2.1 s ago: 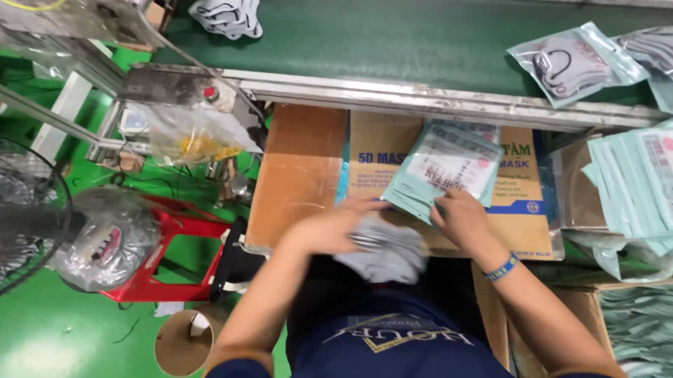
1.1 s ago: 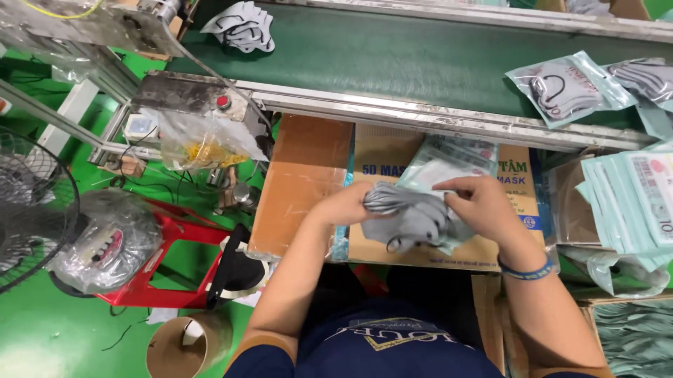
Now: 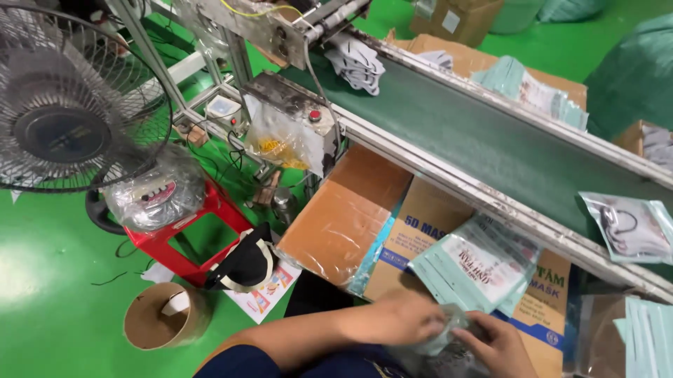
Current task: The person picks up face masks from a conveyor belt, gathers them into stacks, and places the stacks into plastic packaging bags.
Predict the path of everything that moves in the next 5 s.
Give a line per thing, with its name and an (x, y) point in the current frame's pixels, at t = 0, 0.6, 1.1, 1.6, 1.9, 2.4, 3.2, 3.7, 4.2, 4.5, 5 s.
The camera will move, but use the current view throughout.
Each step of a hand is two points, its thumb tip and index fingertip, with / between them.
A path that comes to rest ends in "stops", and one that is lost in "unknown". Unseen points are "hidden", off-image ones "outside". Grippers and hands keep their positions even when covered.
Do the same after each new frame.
stack of grey face masks: (450, 359) (425, 343) (618, 230) stops
stack of grey face masks: (355, 63) (355, 63) (400, 91) (438, 88) (457, 192) (373, 247) (375, 240) (395, 264) (448, 319) (450, 325) (456, 274)
mint-green printed plastic bag: (450, 347) (429, 336) (630, 229) stops
mint-green printed plastic bag: (473, 265) (473, 265) (473, 265) (473, 265) (473, 265) (473, 265) (473, 265) (473, 265) (487, 263) (486, 263) (487, 282)
left hand: (437, 342)/(439, 330) (433, 319)/(428, 310) (403, 112)/(427, 87) (430, 101)/(440, 82) (448, 220)/(444, 174) (359, 259)/(367, 224) (362, 254)/(364, 225) (374, 275)/(382, 249) (440, 316)/(450, 286) (443, 317)/(446, 296) (443, 268)/(452, 258)
right hand: (456, 338)/(452, 324) (459, 328)/(462, 312) (625, 285)/(630, 285) (518, 256)/(524, 246) (448, 232)/(469, 205) (377, 273)/(386, 227) (373, 263)/(380, 236) (409, 289)/(412, 274) (469, 287)/(475, 289) (483, 277)/(489, 266) (494, 265)/(488, 257)

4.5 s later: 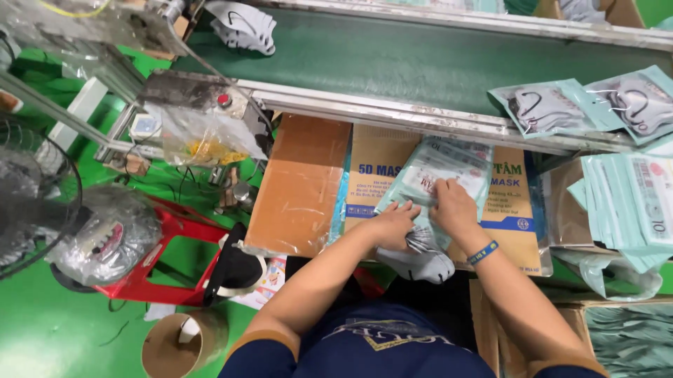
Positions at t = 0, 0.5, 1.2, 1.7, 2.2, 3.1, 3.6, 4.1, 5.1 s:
stack of grey face masks: (421, 255) (403, 211) (419, 201) (420, 275) (410, 286) (527, 86) stops
stack of grey face masks: (242, 27) (242, 27) (242, 27) (242, 27) (242, 27) (242, 27) (303, 28) (337, 29) (308, 216)
mint-green printed plastic bag: (433, 187) (432, 207) (417, 200) (422, 267) (412, 278) (534, 87) stops
left hand: (412, 251)/(410, 230) (389, 210)/(395, 197) (392, 217)/(409, 210) (405, 268)/(404, 253) (388, 276)/(386, 265) (351, 229)/(350, 212) (298, 66)/(300, 22) (327, 48)/(328, 33) (307, 248)/(298, 202)
right hand: (435, 201)/(436, 189) (435, 188)/(428, 183) (386, 244)/(376, 218) (433, 256)/(426, 243) (427, 264)/(422, 258) (514, 188)/(540, 174) unknown

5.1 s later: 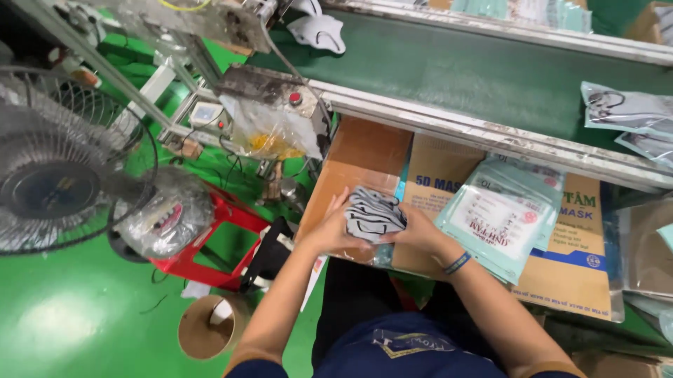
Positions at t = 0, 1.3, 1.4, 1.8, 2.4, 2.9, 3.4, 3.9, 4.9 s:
stack of grey face masks: (374, 214) (364, 215) (364, 216) (365, 223) (371, 240) (403, 221) (404, 237) (470, 301) (460, 301)
mint-green printed plastic bag: (496, 220) (496, 220) (496, 220) (496, 220) (496, 220) (496, 220) (496, 216) (504, 207) (462, 296)
left hand: (366, 245)/(364, 199) (356, 233)/(351, 217) (354, 234)/(353, 217) (357, 234)/(358, 201) (358, 235)/(366, 216) (380, 236)/(372, 199) (396, 241)/(399, 209) (451, 284)/(456, 271) (468, 302)/(482, 295)
right hand: (384, 241)/(388, 209) (398, 219)/(405, 215) (405, 210)/(407, 204) (385, 238)/(378, 215) (377, 261)/(369, 220) (401, 240)/(400, 225) (480, 250)/(480, 237) (487, 237)/(486, 223) (452, 312)/(445, 275)

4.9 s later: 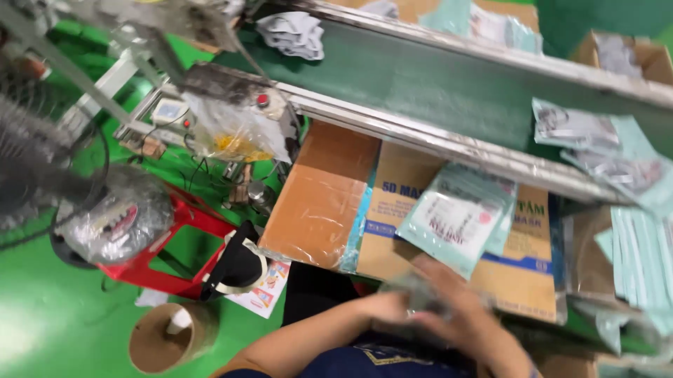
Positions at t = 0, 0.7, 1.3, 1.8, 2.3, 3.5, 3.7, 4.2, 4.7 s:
stack of grey face masks: (419, 310) (426, 313) (573, 156) stops
stack of grey face masks: (291, 35) (291, 35) (291, 35) (352, 44) (429, 152) (343, 231) (336, 238) (344, 249) (377, 221)
mint-green printed plastic bag: (421, 305) (429, 305) (577, 153) stops
left hand: (426, 311)/(439, 304) (416, 284)/(415, 278) (386, 124)/(390, 92) (351, 56)/(365, 52) (414, 192)/(411, 154) (336, 245)/(336, 226) (332, 254)/(337, 242) (347, 265)/(338, 214) (343, 268)/(341, 211)
right hand: (410, 320)/(405, 284) (443, 281)/(442, 277) (578, 225)/(598, 220) unknown

